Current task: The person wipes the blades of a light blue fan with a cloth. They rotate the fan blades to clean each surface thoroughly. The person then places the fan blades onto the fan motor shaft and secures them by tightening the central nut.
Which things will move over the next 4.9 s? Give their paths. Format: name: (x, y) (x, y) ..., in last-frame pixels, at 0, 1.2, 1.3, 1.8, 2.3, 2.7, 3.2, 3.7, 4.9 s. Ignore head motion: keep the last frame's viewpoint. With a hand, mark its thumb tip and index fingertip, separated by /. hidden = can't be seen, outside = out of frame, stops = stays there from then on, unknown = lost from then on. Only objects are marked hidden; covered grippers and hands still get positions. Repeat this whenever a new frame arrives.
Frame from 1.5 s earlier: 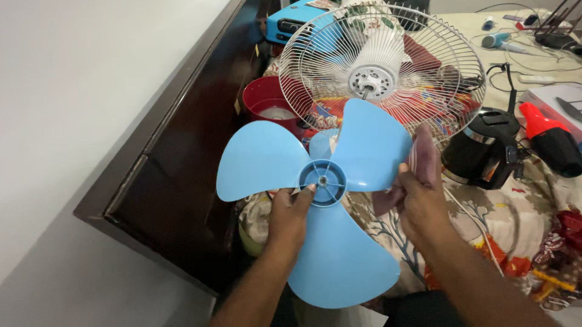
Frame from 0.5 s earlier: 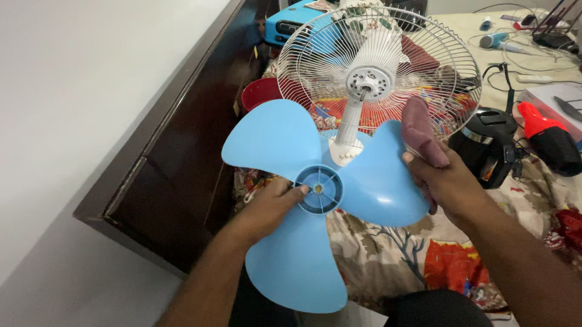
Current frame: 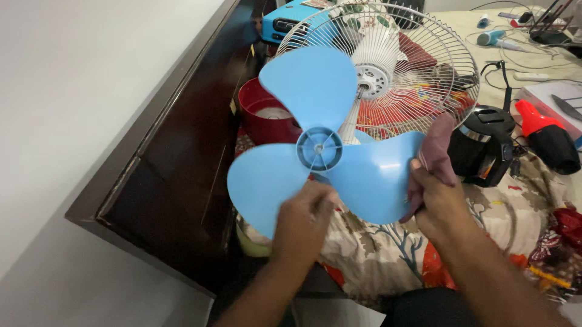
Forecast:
light blue three-blade fan propeller: (319, 149) (308, 160) (321, 165) (325, 166) (337, 163) (337, 163) (335, 171) (340, 176) (334, 164)
mauve cleaning cloth: (435, 156) (357, 182) (353, 184) (350, 187) (413, 142) (374, 139) (380, 134) (385, 136) (352, 140)
left hand: (333, 197)/(325, 193) (295, 160)/(302, 158) (309, 166)/(307, 161) (317, 168)/(307, 162) (331, 169)/(328, 163) (323, 162)/(328, 163) (319, 170)/(325, 170) (324, 174)/(331, 172) (323, 168)/(328, 166)
right hand: (411, 165)/(419, 151) (359, 208)/(350, 191) (357, 208)/(352, 190) (353, 212)/(346, 195) (393, 163)/(418, 131) (367, 160)/(372, 127) (378, 155)/(378, 124) (382, 164)/(375, 130) (353, 158)/(347, 132)

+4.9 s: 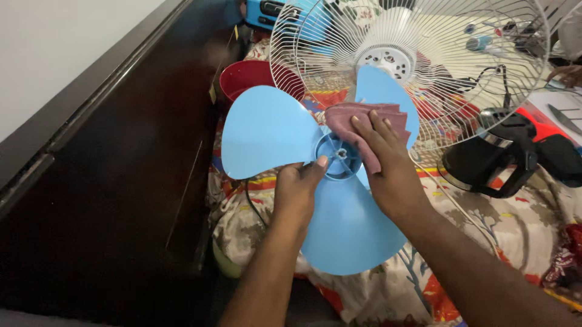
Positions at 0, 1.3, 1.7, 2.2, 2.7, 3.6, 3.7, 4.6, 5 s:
light blue three-blade fan propeller: (339, 155) (339, 162) (351, 175) (350, 180) (357, 170) (352, 173) (349, 171) (348, 172) (340, 171)
mauve cleaning cloth: (364, 127) (368, 126) (371, 134) (365, 151) (374, 143) (364, 152) (369, 152) (365, 169) (417, 147)
left hand: (327, 160)/(331, 159) (320, 163)/(331, 162) (333, 173)/(342, 173) (339, 177)/(342, 179) (341, 167)/(344, 166) (336, 165)/(336, 185) (331, 163)/(331, 184) (329, 163)/(334, 164) (323, 161)/(326, 161)
right hand: (362, 149)/(358, 118) (368, 159)/(346, 130) (358, 160)/(351, 128) (377, 184)/(358, 150) (377, 181)/(368, 144) (364, 184)/(353, 154) (369, 180)/(365, 151) (356, 201)/(348, 165) (417, 149)/(419, 133)

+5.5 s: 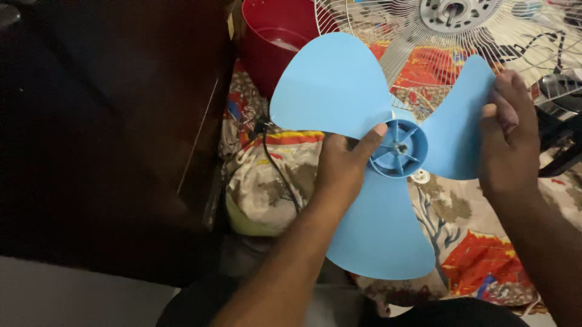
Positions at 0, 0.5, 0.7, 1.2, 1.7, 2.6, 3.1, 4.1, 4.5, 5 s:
light blue three-blade fan propeller: (398, 148) (387, 142) (383, 140) (382, 146) (374, 151) (377, 155) (373, 150) (379, 177) (372, 171) (381, 170)
mauve cleaning cloth: (506, 104) (490, 81) (459, 101) (481, 91) (473, 92) (481, 102) (479, 84) (505, 90) (456, 124) (441, 132)
left hand: (380, 127)/(374, 118) (369, 124)/(369, 121) (369, 125)/(367, 120) (366, 131)/(362, 122) (361, 134)/(358, 127) (363, 138)/(360, 129) (356, 136)/(354, 128) (371, 158)/(369, 148) (362, 153)/(359, 149) (371, 152)/(364, 146)
right hand: (468, 118)/(477, 80) (451, 117)/(468, 70) (405, 138)/(417, 84) (446, 107)/(459, 64) (439, 114)/(453, 66) (438, 123)/(443, 69) (456, 101)/(473, 54) (486, 112)/(507, 74) (439, 161)/(416, 120) (433, 170)/(408, 130)

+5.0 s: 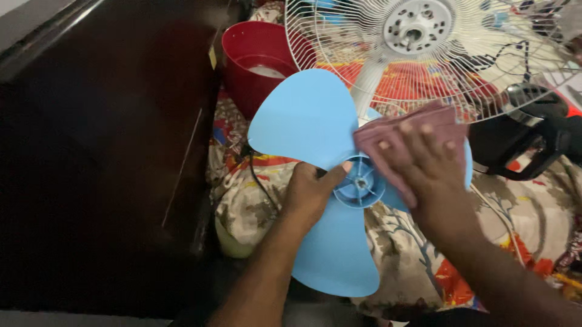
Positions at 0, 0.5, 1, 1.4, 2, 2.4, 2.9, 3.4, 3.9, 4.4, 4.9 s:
light blue three-blade fan propeller: (359, 182) (351, 171) (350, 170) (338, 161) (351, 173) (348, 169) (358, 181) (341, 165) (339, 167) (343, 171) (360, 173)
mauve cleaning cloth: (411, 144) (411, 141) (415, 141) (412, 148) (405, 135) (395, 142) (395, 135) (385, 142) (428, 170) (471, 120) (392, 130)
left hand: (348, 166)/(342, 160) (338, 156)/(338, 152) (335, 157)/(332, 153) (320, 149)/(322, 146) (337, 158)/(335, 153) (333, 154)/(331, 149) (346, 161)/(336, 157) (323, 148)/(316, 143) (321, 147)/(310, 143) (330, 152)/(324, 146) (342, 158)/(334, 151)
right hand: (407, 179)/(381, 143) (399, 179)/(397, 135) (390, 183)/(402, 136) (382, 195)/(402, 148) (376, 171)/(387, 129) (375, 180)/(385, 137) (378, 166)/(383, 129) (385, 167)/(390, 134) (413, 178)/(427, 142) (453, 138)/(451, 137) (387, 155)/(391, 114)

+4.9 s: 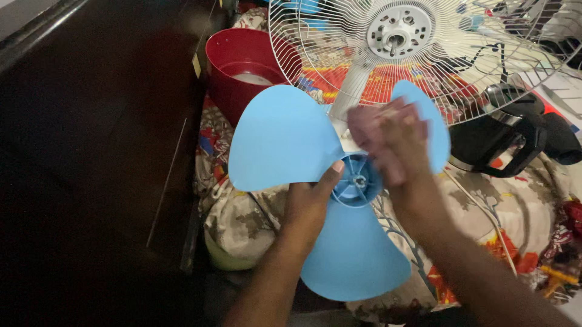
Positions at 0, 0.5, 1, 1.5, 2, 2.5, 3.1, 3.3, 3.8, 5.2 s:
light blue three-blade fan propeller: (356, 181) (346, 181) (345, 189) (394, 190) (420, 175) (414, 181) stops
mauve cleaning cloth: (387, 136) (366, 167) (381, 194) (428, 194) (444, 176) (401, 165) (400, 184) (395, 185) (392, 186) (433, 169)
white plastic guard lock nut: (396, 39) (396, 39) (396, 39) (396, 39) (396, 39) (396, 39) (396, 39) (394, 46) (389, 54) (401, 43)
left hand: (337, 166)/(329, 159) (322, 167)/(319, 158) (319, 178)/(317, 176) (358, 204)/(349, 194) (350, 201)/(345, 193) (354, 199)/(350, 182) (371, 74)/(347, 53) (380, 71)/(357, 56) (374, 51)/(368, 63) (391, 41)/(370, 53)
right hand: (382, 162)/(384, 121) (367, 208)/(350, 168) (376, 220)/(365, 204) (430, 220)/(426, 214) (446, 191)/(443, 188) (394, 183)/(386, 165) (403, 183)/(387, 169) (404, 187)/(389, 178) (400, 190)/(383, 182) (410, 180)/(410, 161)

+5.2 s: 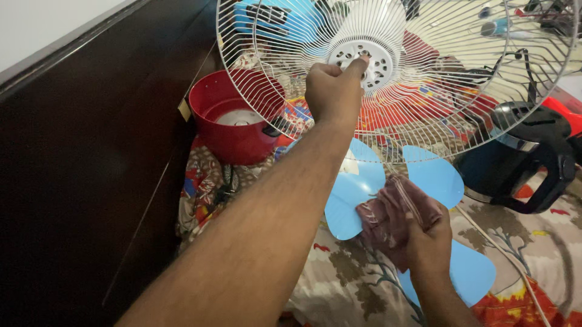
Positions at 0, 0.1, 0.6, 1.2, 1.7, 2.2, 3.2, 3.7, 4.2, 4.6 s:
left hand: (365, 60)/(346, 75) (364, 59)/(345, 74) (339, 71)/(362, 79) (344, 62)/(353, 88) (354, 60)/(341, 80) (363, 67)/(331, 78) (349, 68)/(346, 74) (348, 67)/(339, 62) (357, 69)/(345, 57) (352, 72)/(339, 61)
right hand: (407, 210)/(407, 186) (409, 210)/(411, 187) (392, 208)/(394, 182) (406, 216)/(410, 198) (408, 218)/(424, 190) (395, 213)/(410, 185) (372, 90)/(375, 73) (355, 114)/(349, 66) (364, 101)/(374, 63) (362, 106)/(368, 61)

